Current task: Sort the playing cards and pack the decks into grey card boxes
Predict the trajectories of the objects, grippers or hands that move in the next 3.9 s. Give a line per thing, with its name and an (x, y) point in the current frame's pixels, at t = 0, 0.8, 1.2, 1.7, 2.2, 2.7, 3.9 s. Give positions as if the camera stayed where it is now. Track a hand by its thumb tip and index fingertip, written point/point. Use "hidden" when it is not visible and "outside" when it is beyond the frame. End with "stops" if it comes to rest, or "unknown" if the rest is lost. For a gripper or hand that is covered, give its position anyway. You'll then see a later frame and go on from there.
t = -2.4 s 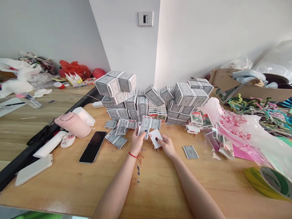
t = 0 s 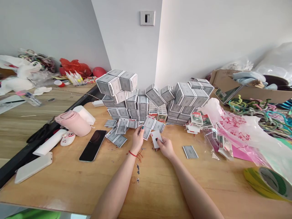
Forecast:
interlocked grey-backed card assembly: (152, 127) (154, 130) (155, 130) (155, 130) (153, 127) (153, 128) (159, 131)
left hand: (144, 129)/(145, 127) (146, 130)/(147, 130) (146, 131)/(148, 129) (146, 130)/(148, 129) (145, 130)/(147, 130) (145, 130)/(146, 129) (150, 135)/(151, 130)
right hand: (156, 139)/(155, 142) (153, 143)/(153, 143) (153, 142)/(153, 144) (153, 141)/(154, 142) (157, 138)/(156, 137) (155, 139)/(157, 146) (157, 138)/(157, 150)

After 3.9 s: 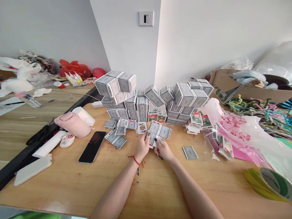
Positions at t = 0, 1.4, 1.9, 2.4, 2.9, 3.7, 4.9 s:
right hand: (156, 139)/(157, 151) (155, 141)/(157, 151) (155, 141)/(157, 150) (155, 141)/(156, 150) (156, 138)/(156, 143) stops

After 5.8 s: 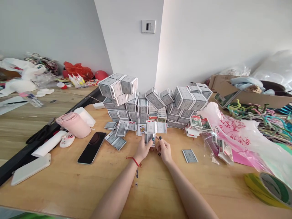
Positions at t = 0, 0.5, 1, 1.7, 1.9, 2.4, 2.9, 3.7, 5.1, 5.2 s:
interlocked grey-backed card assembly: (155, 130) (160, 134) (160, 135) (159, 133) (160, 133) (160, 132) (162, 134) (161, 132) stops
left hand: (152, 140)/(151, 137) (154, 143)/(155, 138) (156, 145)/(156, 139) (153, 140)/(154, 139) (153, 141)/(154, 140) (158, 146)/(156, 144) (158, 146)/(156, 145) (154, 141)/(155, 141) (145, 136)/(147, 132) (145, 136)/(147, 132)
right hand: (159, 140)/(155, 143) (159, 140)/(156, 145) (160, 140)/(159, 146) (155, 143)/(155, 145) (155, 143)/(156, 146) (157, 142)/(157, 146) (158, 140)/(157, 146) (157, 140)/(157, 145) (160, 140)/(161, 146) (160, 140)/(161, 145)

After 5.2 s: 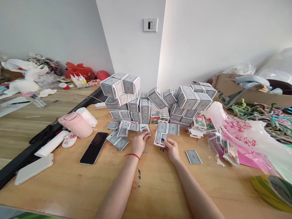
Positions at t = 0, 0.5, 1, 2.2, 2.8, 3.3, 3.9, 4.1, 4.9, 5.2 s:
interlocked grey-backed card assembly: (166, 131) (166, 131) (164, 131) (167, 135) (156, 146) (151, 140) (151, 139) (152, 140) (153, 143) (154, 143)
black-suit court card: (145, 129) (145, 130) hidden hidden (148, 135) (164, 138) (162, 139) (161, 139) (161, 144) (162, 145)
left hand: (147, 136)/(149, 133) (144, 135)/(148, 131) (156, 147)/(163, 143) (161, 147)/(161, 150) (152, 138)/(152, 133) (147, 135)/(148, 129) (147, 134)/(148, 130) (146, 134)/(146, 129) (147, 136)/(147, 131) (148, 136)/(149, 131)
right hand: (163, 141)/(164, 146) (163, 141)/(162, 141) (164, 140)/(161, 137) (165, 140)/(165, 141) (159, 144)/(158, 149) (165, 140)/(166, 134) (162, 139)/(163, 137) (162, 139)/(161, 138) (163, 140)/(160, 141) (163, 140)/(161, 142)

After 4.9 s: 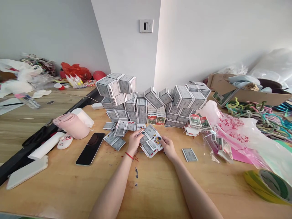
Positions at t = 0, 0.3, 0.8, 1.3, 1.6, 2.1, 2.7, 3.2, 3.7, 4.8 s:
interlocked grey-backed card assembly: (150, 142) (150, 143) (152, 145) (152, 146) (153, 144) (155, 147) (153, 145) (153, 146) (154, 147) (155, 149)
left hand: (144, 135)/(144, 130) (145, 135)/(146, 131) (147, 137)/(148, 133) (146, 137)/(148, 135) (147, 135)/(147, 130) (148, 137)/(150, 132) (147, 137)/(147, 132) (148, 137)/(147, 133) (150, 137)/(151, 133) (155, 144)/(155, 137)

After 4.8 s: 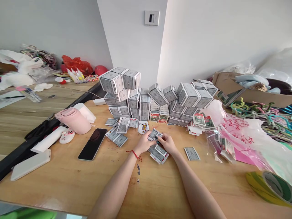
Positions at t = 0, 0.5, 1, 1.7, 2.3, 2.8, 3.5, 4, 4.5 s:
interlocked grey-backed card assembly: (158, 147) (158, 148) (158, 147) (160, 146) (163, 147) (163, 148) (163, 148) stops
yellow and blue court card: (144, 127) (144, 127) (144, 127) (144, 126) (150, 133) (148, 130) (149, 131) (151, 133) (151, 135)
left hand: (158, 142)/(157, 135) (156, 140)/(158, 136) (144, 132)/(149, 130) (143, 131)/(147, 129) (146, 132)/(143, 124) (144, 131)/(142, 123) (146, 131)/(143, 124) (147, 132)/(147, 124) (146, 133)/(147, 125)
right hand: (157, 137)/(159, 139) (159, 134)/(160, 141) (161, 136)/(161, 136) (164, 137)/(163, 132) (164, 136)/(163, 133) (163, 136)/(162, 133) (163, 137)/(162, 134) (162, 136)/(160, 133) (161, 136)/(159, 133)

